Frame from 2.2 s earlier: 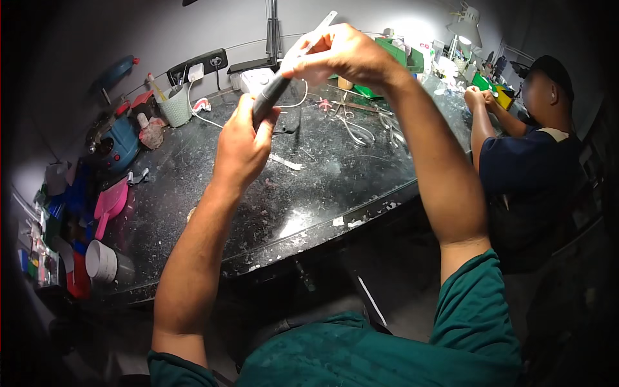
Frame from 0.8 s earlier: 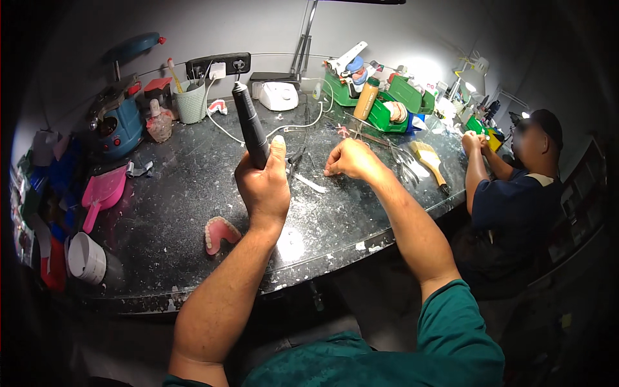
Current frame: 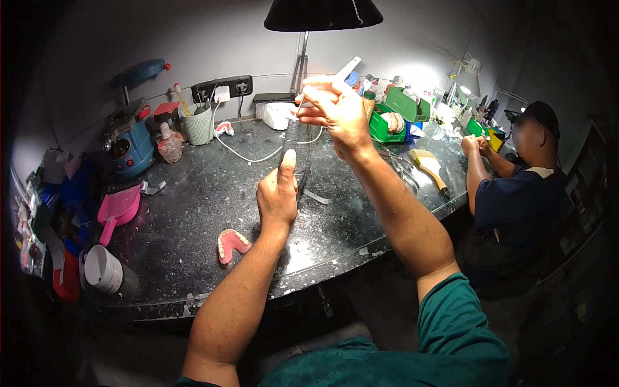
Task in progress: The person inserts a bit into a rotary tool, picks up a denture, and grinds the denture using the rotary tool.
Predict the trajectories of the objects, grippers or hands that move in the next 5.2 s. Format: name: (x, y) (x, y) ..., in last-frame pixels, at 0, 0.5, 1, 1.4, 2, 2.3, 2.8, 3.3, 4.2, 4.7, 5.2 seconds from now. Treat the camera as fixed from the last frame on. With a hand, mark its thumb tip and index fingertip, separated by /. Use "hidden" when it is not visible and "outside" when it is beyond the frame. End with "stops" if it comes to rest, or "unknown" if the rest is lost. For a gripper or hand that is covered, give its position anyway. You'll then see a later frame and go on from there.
dark gray rotary tool with coiled cord: (289, 147) (290, 148) (286, 144) (309, 166) (357, 219) (374, 208) (336, 215) stops
thin metal grinding bit: (300, 103) (299, 103) (291, 102) (326, 110) (328, 205) (329, 260) (345, 255) (357, 251) stops
dark handpiece with metal chuck: (327, 308) (327, 308) (327, 308) (327, 308) (327, 308) (327, 308) (305, 304) (317, 324) (413, 256) (412, 250) (413, 258)
left hand: (288, 151)/(292, 189) (292, 150)/(291, 187) (294, 150)/(294, 182) (322, 183)/(309, 194) (276, 238)/(274, 194) (268, 325)/(264, 320) (312, 302)/(303, 309) (321, 323)/(310, 332) unknown
right hand: (309, 87)/(307, 83) (306, 89)/(305, 84) (293, 105)/(291, 98) (295, 157)/(300, 161) (358, 212)/(337, 224) (354, 219)/(333, 221) (324, 223)/(339, 213) (315, 336)/(325, 303) (421, 243)/(418, 243) (406, 247)/(410, 241) (372, 305)/(379, 303)

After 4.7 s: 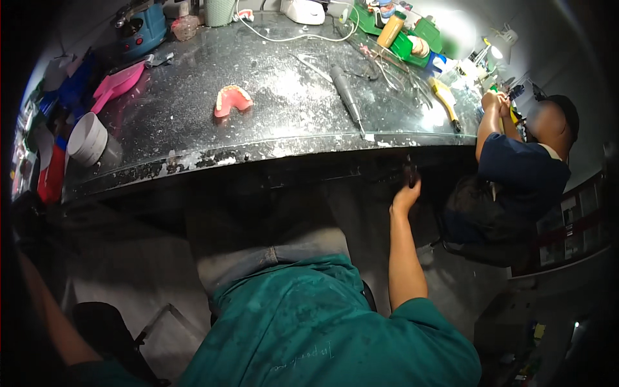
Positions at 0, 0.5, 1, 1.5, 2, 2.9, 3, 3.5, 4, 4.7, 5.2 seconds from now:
dark gray rotary tool with coiled cord: (346, 95) (346, 95) (346, 95) (360, 39) (352, 13) (324, 44) (328, 43) (334, 38) (318, 56) (317, 61) (314, 66)
pink denture with white teeth: (232, 100) (232, 100) (232, 100) (232, 100) (235, 30) (283, 24) (283, 22) (259, 32) (258, 27) (261, 32) (259, 35)
thin metal grinding bit: (363, 133) (363, 133) (363, 133) hidden hidden (302, 0) outside (292, 4) (271, 26) (275, 26) (267, 30)
right hand: (405, 170)/(410, 167) (359, 222)/(365, 224) (360, 103)/(363, 114) (359, 24)/(348, 41) outside (281, 32)/(300, 17) (285, 34)/(304, 17) (294, 28)/(304, 7) (280, 45)/(288, 22) (276, 47)/(286, 22) (271, 51)/(278, 29)

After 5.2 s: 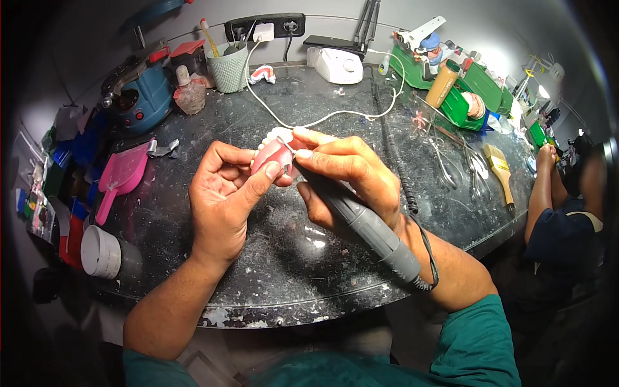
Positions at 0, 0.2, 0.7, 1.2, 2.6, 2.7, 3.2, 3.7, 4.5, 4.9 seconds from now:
dark gray rotary tool with coiled cord: (361, 219) (363, 217) (361, 223) (363, 217) (360, 223) (356, 227) (355, 231) (347, 235) (349, 234) (357, 226)
thin metal grinding bit: (286, 146) (288, 142) (282, 152) (288, 143) (286, 150) (284, 151) (284, 151) (272, 161) (275, 162) (281, 156)
right hand: (297, 178)/(303, 157) (296, 178)/(305, 156) (297, 182)/(299, 159) (303, 180)/(306, 154) (294, 188)/(294, 160) (297, 190)/(293, 161) (296, 196)/(290, 165) (297, 199)/(287, 166) (297, 205)/(283, 170) (293, 198)/(287, 170)

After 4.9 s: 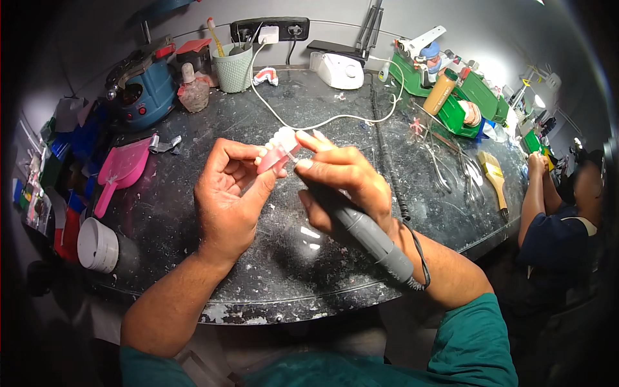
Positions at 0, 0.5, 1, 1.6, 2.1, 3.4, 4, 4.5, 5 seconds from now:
left hand: (275, 166)/(261, 154) (268, 166)/(257, 143) (270, 168)/(258, 144) (271, 169)/(259, 145) (270, 168)/(257, 145) (270, 178)/(258, 148) stops
right hand: (297, 197)/(294, 168) (303, 195)/(295, 172) (303, 195)/(297, 172) (303, 194)/(298, 175) (306, 193)/(308, 173) (307, 190)/(310, 170) (306, 192)/(310, 171) (305, 192)/(306, 173) (303, 195)/(304, 176)

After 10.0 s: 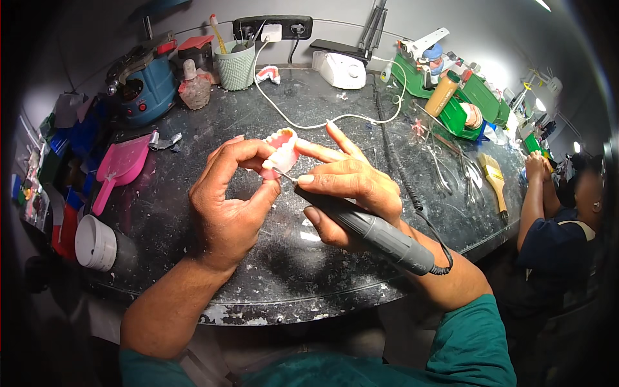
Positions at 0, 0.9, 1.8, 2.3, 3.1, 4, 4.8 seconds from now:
thin metal grinding bit: (283, 174) (284, 173) (289, 165) (289, 169) (297, 154) (296, 157) (285, 164)
right hand: (304, 205)/(302, 180) (305, 205)/(304, 184) (302, 202)/(302, 181) (303, 207)/(298, 175) (306, 196)/(306, 173) (305, 195)/(307, 168) (303, 201)/(298, 177)

